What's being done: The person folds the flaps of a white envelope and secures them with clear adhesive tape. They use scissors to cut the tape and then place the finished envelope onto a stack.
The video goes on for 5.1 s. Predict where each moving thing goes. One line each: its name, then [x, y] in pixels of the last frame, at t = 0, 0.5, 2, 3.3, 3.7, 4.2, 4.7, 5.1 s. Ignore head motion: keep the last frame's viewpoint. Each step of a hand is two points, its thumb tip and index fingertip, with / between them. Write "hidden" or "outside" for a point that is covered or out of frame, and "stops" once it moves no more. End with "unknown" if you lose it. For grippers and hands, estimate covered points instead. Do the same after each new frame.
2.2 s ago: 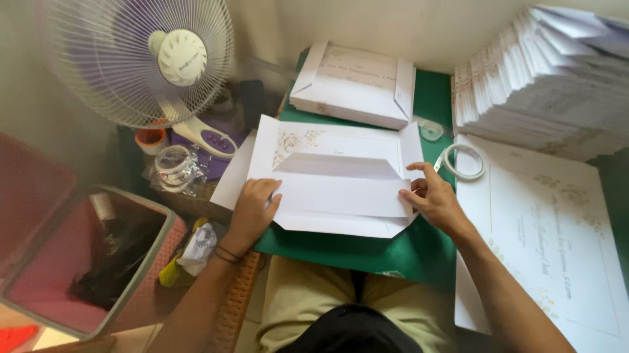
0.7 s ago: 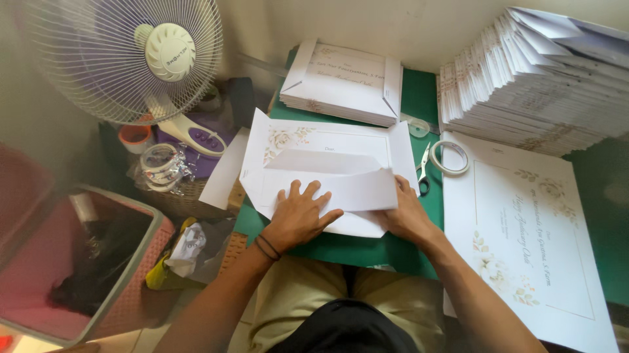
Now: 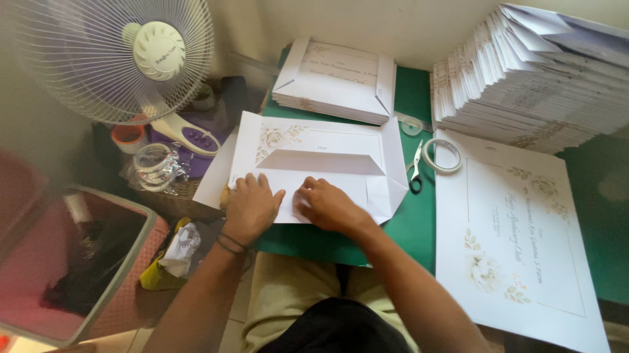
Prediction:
white floral paper envelope: [319, 171] [317, 170] [319, 199] [323, 117] [333, 77] stops
white floral paper envelope: hidden hidden hidden [581, 188] [316, 185] [315, 188] [311, 220] [312, 216]
thin white tape roll: [442, 155] [442, 155] [442, 155] [442, 155] [442, 155] [438, 148] [401, 217] [366, 243]
left hand: [288, 193]/[269, 174] [258, 188]/[262, 165] [306, 228]/[283, 202] [309, 202]/[300, 173] [260, 189]/[257, 182] [286, 206]/[274, 171] [306, 244]/[305, 224] [323, 253]/[334, 256]
right hand: [299, 210]/[297, 193] [280, 205]/[303, 205] [327, 229]/[338, 204] [325, 189]/[329, 159] [369, 237]/[371, 229] [422, 159]/[428, 153] [439, 218]/[421, 223] [395, 245]/[397, 255]

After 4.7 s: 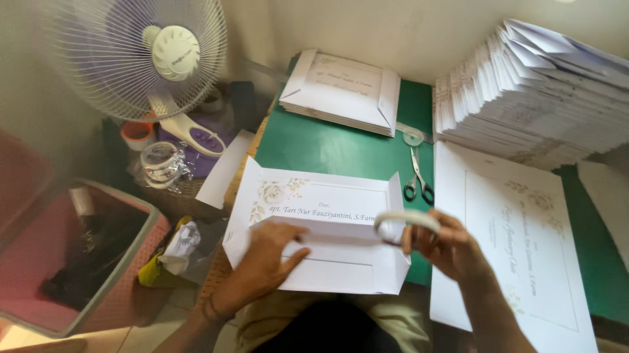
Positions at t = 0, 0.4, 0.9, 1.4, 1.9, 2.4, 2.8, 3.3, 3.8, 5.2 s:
white floral paper envelope: [316, 227] [318, 224] [318, 224] [318, 224] [318, 224] [318, 224] [318, 224] [318, 224] [331, 225] [285, 226]
thin white tape roll: [406, 227] [371, 252] [379, 263] [366, 272] [368, 269] [367, 269] [370, 266] [378, 241] [395, 239] [338, 184]
left hand: [310, 251]/[309, 231] [327, 260]/[338, 264] [355, 281]/[357, 265] [353, 290]/[351, 271] [353, 291]/[353, 268] [352, 291]/[354, 269] [347, 282]/[349, 264] [298, 232]/[295, 233] [284, 211]/[272, 213] [326, 180]/[327, 202]
right hand: [444, 230]/[425, 234] [399, 255]/[400, 266] [412, 245]/[408, 265] [395, 256]/[390, 266] [396, 251]/[392, 263] [395, 248]/[390, 261] [395, 246]/[390, 259] [385, 244]/[384, 233] [390, 219]/[382, 219] [423, 212]/[416, 185]

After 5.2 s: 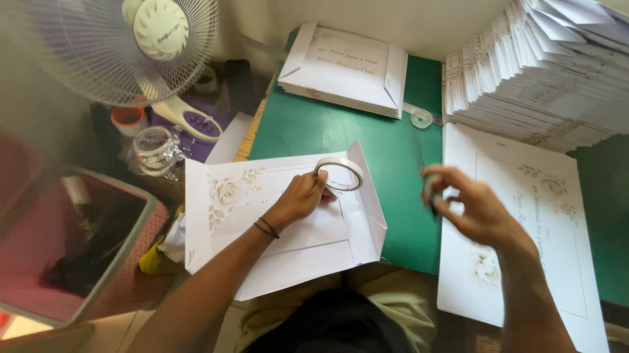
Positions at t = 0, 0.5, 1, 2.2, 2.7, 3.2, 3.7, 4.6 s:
white floral paper envelope: [283, 218] [282, 220] [284, 221] [311, 169] [309, 172] [314, 165] [309, 170] [306, 162]
thin white tape roll: [338, 175] [328, 231] [333, 253] [375, 244] [396, 251] [386, 209] [386, 207] [364, 208]
black-handled scissors: [428, 181] [377, 198] [410, 185] [410, 185] [410, 185] [408, 181] [415, 194] [406, 187]
left hand: [326, 171]/[327, 192] [334, 216]/[333, 210] [331, 260]/[334, 233] [265, 223]/[259, 216] [337, 237]/[338, 221] [371, 205]/[364, 215] [372, 201]/[364, 208] [354, 203]/[344, 194]
right hand: [427, 205]/[420, 177] [383, 216]/[385, 201] [346, 272]/[352, 259] [365, 224]/[359, 222] [376, 239]/[362, 228] [419, 195]/[418, 187] [426, 198]/[413, 189] [383, 234]/[383, 231]

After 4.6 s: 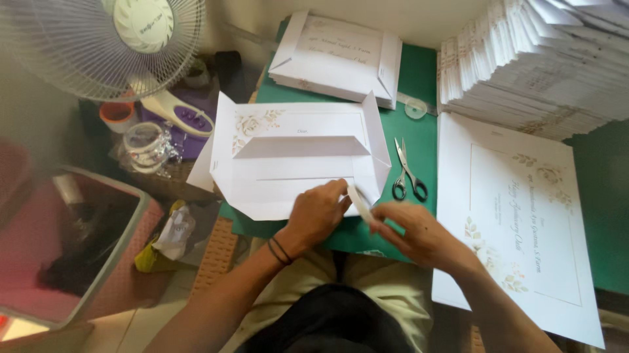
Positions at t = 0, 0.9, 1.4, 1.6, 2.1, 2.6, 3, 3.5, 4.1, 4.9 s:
white floral paper envelope: [301, 160] [323, 175] [324, 174] [324, 172] [319, 167] [321, 163] [322, 162] [322, 163] [329, 157] [329, 157]
thin white tape roll: [360, 206] [421, 144] stops
white rectangular card strip: [200, 169] [200, 169] [200, 169] [200, 169] [200, 169] [200, 169] [200, 169] [200, 169] [213, 145] [214, 145]
left hand: [350, 200]/[340, 192] [294, 198]/[266, 165] [289, 196]/[268, 170] [288, 194]/[268, 172] [283, 186]/[268, 161] [285, 180]/[271, 154] [284, 180]/[270, 153] [286, 179]/[271, 152] [216, 161]/[198, 156] [209, 177]/[193, 170]
right hand: [379, 232]/[379, 228] [276, 158]/[277, 150] [277, 159]/[283, 157] [278, 151]/[282, 153] [469, 127]/[464, 132] [265, 224]/[266, 221] [271, 227]/[265, 225] [277, 220]/[273, 216] [509, 246]/[512, 239] [492, 248]/[500, 236]

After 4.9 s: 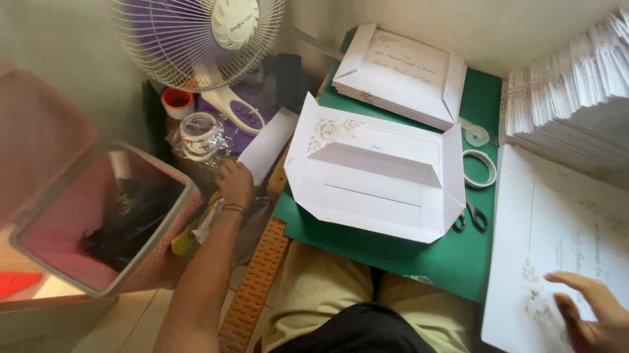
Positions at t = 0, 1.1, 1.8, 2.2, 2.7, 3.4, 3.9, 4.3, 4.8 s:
white rectangular card strip: [266, 146] [379, 199] stops
left hand: [252, 176]/[238, 167] [314, 202]/[315, 180] [356, 217]/[349, 202] [393, 229]/[379, 206] [393, 229]/[376, 208] [393, 229]/[375, 208] [391, 230]/[373, 206] [392, 233]/[373, 205] [396, 235]/[370, 209]
right hand: [552, 293]/[559, 282] [436, 228]/[442, 208] [435, 222]/[438, 215] [433, 208]/[440, 192] [442, 198]/[442, 181] [439, 212]/[447, 184] [419, 221]/[428, 190] [420, 212]/[434, 181] [441, 226]/[440, 223]

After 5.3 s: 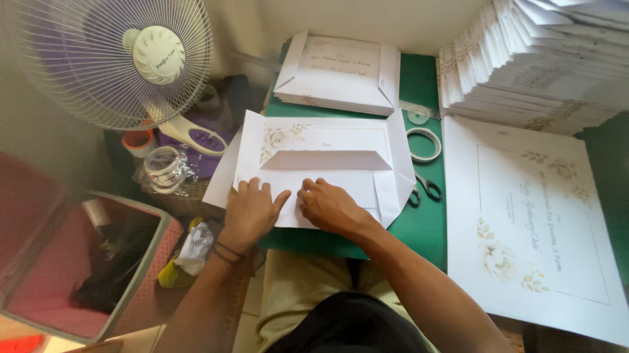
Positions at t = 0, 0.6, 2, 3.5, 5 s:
white floral paper envelope: [324, 172] [322, 171] [321, 157] [328, 73] [325, 76]
white floral paper envelope: hidden hidden hidden [564, 203] [308, 203]
thin white tape roll: [424, 144] [424, 144] [424, 144] [424, 144] [406, 148]
left hand: [289, 194]/[266, 192] [268, 191]/[266, 160] [305, 193]/[285, 159] [303, 203]/[293, 185] [272, 217]/[267, 193]
right hand: [305, 207]/[308, 202] [280, 206]/[302, 202] [352, 198]/[363, 161] [342, 100]/[348, 73] [405, 162]/[407, 158]

